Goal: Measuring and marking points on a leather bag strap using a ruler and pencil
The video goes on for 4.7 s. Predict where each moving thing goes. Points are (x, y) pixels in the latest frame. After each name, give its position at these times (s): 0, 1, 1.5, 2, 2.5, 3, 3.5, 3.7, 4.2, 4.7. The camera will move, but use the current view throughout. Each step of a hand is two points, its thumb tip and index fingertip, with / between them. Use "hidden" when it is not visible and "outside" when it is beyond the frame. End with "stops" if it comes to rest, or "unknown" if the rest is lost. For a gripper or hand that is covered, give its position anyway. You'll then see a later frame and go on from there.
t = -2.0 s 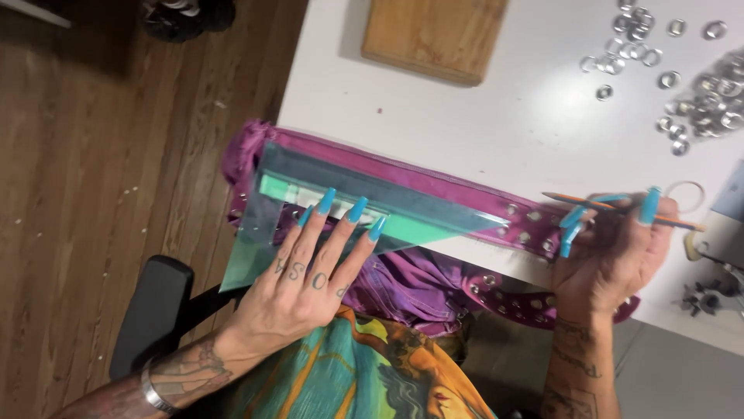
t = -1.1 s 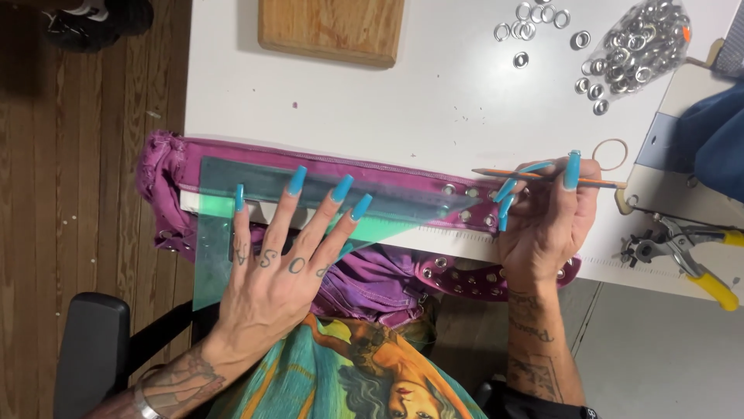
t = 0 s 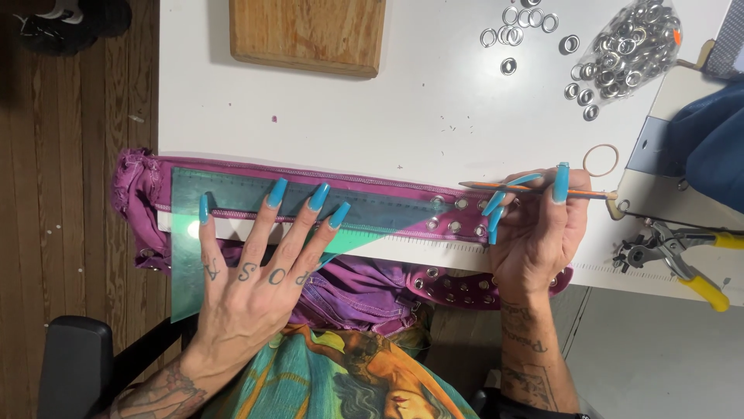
orange striped pencil: (538, 190) (538, 190) (538, 189) (537, 191) (537, 193) (530, 198) (439, 248) (453, 252) (447, 236) (439, 237)
left hand: (305, 252)/(335, 221) (307, 253)/(333, 220) (302, 257)/(337, 226) (290, 256)/(336, 225) (290, 255)/(326, 226) (278, 261)/(332, 226) (302, 256)/(337, 224) (299, 256)/(335, 224) (281, 270)/(272, 230) (274, 267)/(259, 233)
right hand: (561, 182)/(545, 188) (562, 180)/(549, 186) (562, 180)/(551, 185) (560, 180)/(549, 189) (559, 184)/(549, 189) (548, 188)/(535, 194) (439, 265)/(417, 240) (437, 270)/(428, 246) (431, 260)/(426, 226) (430, 266)/(420, 231)

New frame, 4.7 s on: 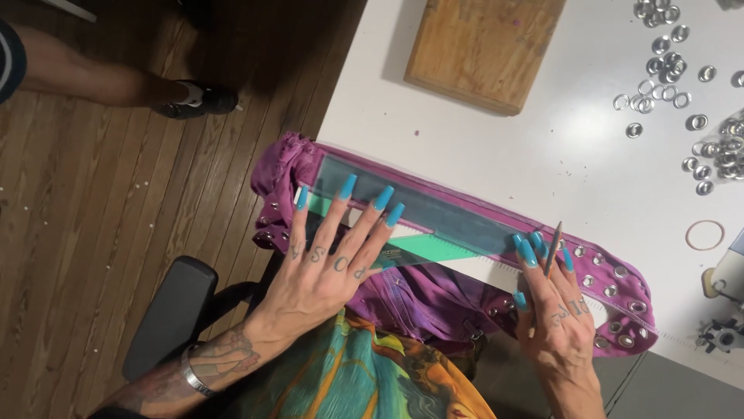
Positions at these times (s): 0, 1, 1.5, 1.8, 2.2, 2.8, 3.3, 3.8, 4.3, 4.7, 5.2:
green transparent triangular ruler: (381, 228) (389, 224) (390, 222) (393, 221) (396, 221) (397, 222) (391, 221) (387, 224) stops
orange striped pencil: (549, 263) (552, 266) (573, 262) (575, 263) (588, 261) (583, 261) (617, 274) (575, 275) (576, 257) (598, 211) (569, 226)
left hand: (384, 255)/(392, 221) (375, 256)/(420, 239) (373, 250)/(420, 237) (365, 245)/(421, 237) (374, 252)/(420, 237) (376, 254)/(421, 236) (374, 253)/(420, 236) (361, 247)/(417, 237) (371, 251)/(418, 236) (369, 247)/(418, 231) (374, 252)/(416, 234)
right hand: (531, 289)/(533, 253) (542, 285)/(536, 249) (557, 283)/(565, 248) (561, 285)/(565, 252) (562, 285)/(574, 250) (562, 285)/(571, 255) (614, 304)/(616, 267) (599, 273)/(571, 266) (601, 255)/(571, 250) (586, 217)/(582, 206) (550, 217)/(550, 222)

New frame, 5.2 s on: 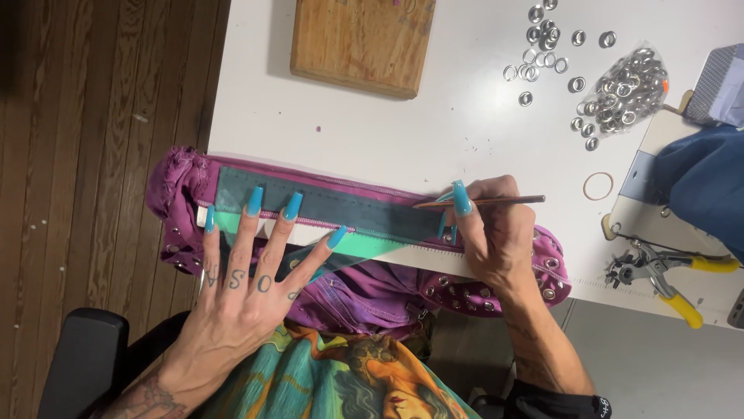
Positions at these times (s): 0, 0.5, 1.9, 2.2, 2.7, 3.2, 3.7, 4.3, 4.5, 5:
orange striped pencil: (479, 203) (464, 213) (477, 245) (467, 241) (448, 238) (442, 215) (436, 207) (463, 212) (523, 192) (440, 243)
left hand: (295, 264)/(334, 238) (294, 267)/(333, 239) (291, 264)/(334, 238) (297, 267)/(333, 236) (300, 267)/(331, 236) (307, 266)/(330, 238) (304, 267)/(329, 240) (294, 272)/(328, 248) (264, 271)/(325, 246) (303, 268)/(327, 239)
right hand: (460, 197)/(463, 202) (439, 211)/(449, 208) (471, 236)/(461, 238) (457, 234)/(450, 233) (441, 229)/(439, 231) (433, 208)/(431, 212) (421, 204)/(423, 207) (435, 181)/(441, 228) (521, 177)/(509, 199) (436, 239)/(431, 238)

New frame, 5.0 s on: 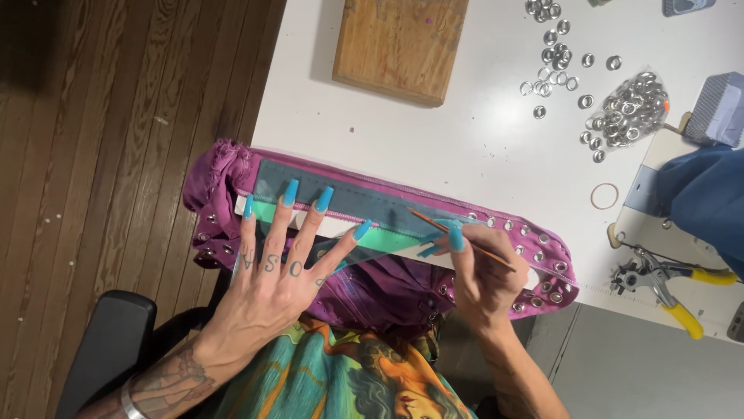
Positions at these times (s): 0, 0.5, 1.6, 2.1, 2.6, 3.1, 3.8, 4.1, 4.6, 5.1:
green transparent triangular ruler: (327, 228) (322, 231) (318, 230) (317, 231) (317, 230) (317, 230) (313, 231) (312, 231) (313, 233) (306, 231)
orange striped pencil: (462, 240) (442, 233) (436, 203) (432, 211) (451, 206) (429, 213) (418, 202) (412, 200) (404, 205) (451, 180)
left hand: (334, 258)/(360, 230) (326, 257)/(357, 231) (319, 258)/(351, 230) (315, 259)/(353, 232) (311, 256)/(352, 232) (315, 257)/(349, 231) (313, 259)/(349, 230) (314, 260)/(348, 230) (311, 260)/(346, 233) (297, 261)/(346, 232)
right hand: (458, 235)/(453, 235) (437, 231)/(437, 230) (430, 197)/(426, 199) (408, 180)/(425, 225) (445, 204)/(445, 202) (414, 210)/(416, 207) (407, 198)/(408, 198) (400, 198)/(404, 196) (380, 195)/(388, 201) (442, 171)/(440, 185)

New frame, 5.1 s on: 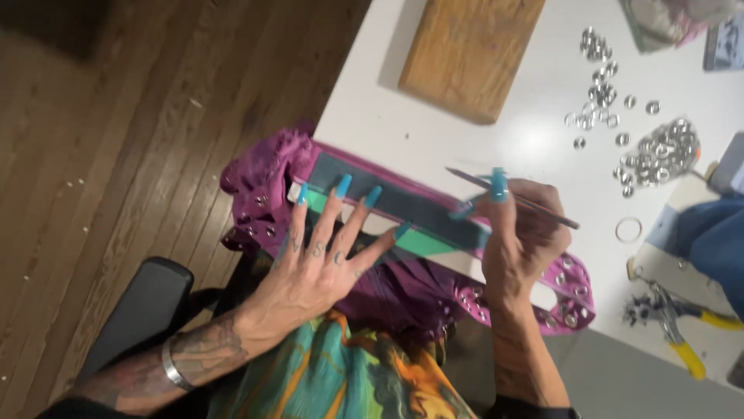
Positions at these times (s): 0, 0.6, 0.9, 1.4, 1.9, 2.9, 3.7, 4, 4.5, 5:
orange striped pencil: (511, 198) (456, 221) (447, 217) (448, 202) (444, 202) (459, 210) (438, 201) (438, 200) (491, 180) (435, 189)
right hand: (504, 188)/(499, 201) (446, 214)/(442, 212) (438, 212)/(434, 208) (441, 195)/(435, 196) (436, 196)/(430, 196) (451, 198)/(446, 202) (429, 196)/(426, 196) (418, 189)/(420, 196) (477, 159)/(470, 188) (428, 178)/(425, 187)

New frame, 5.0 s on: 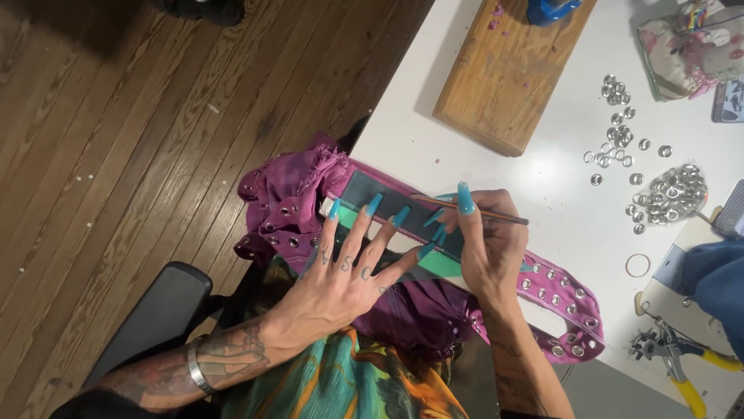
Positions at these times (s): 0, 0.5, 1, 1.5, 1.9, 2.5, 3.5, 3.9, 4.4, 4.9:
orange striped pencil: (471, 209) (465, 206) (458, 201) (446, 197) (428, 206) (447, 192) (434, 190) (431, 186) (419, 192) (447, 176)
right hand: (466, 199)/(460, 207) (458, 195)/(455, 206) (449, 189)/(447, 201) (436, 192)/(432, 196) (406, 179)/(425, 213) (437, 182)/(433, 190) (426, 181)/(420, 182) (421, 176)/(416, 180) (402, 182)/(406, 196) (429, 159)/(429, 178)

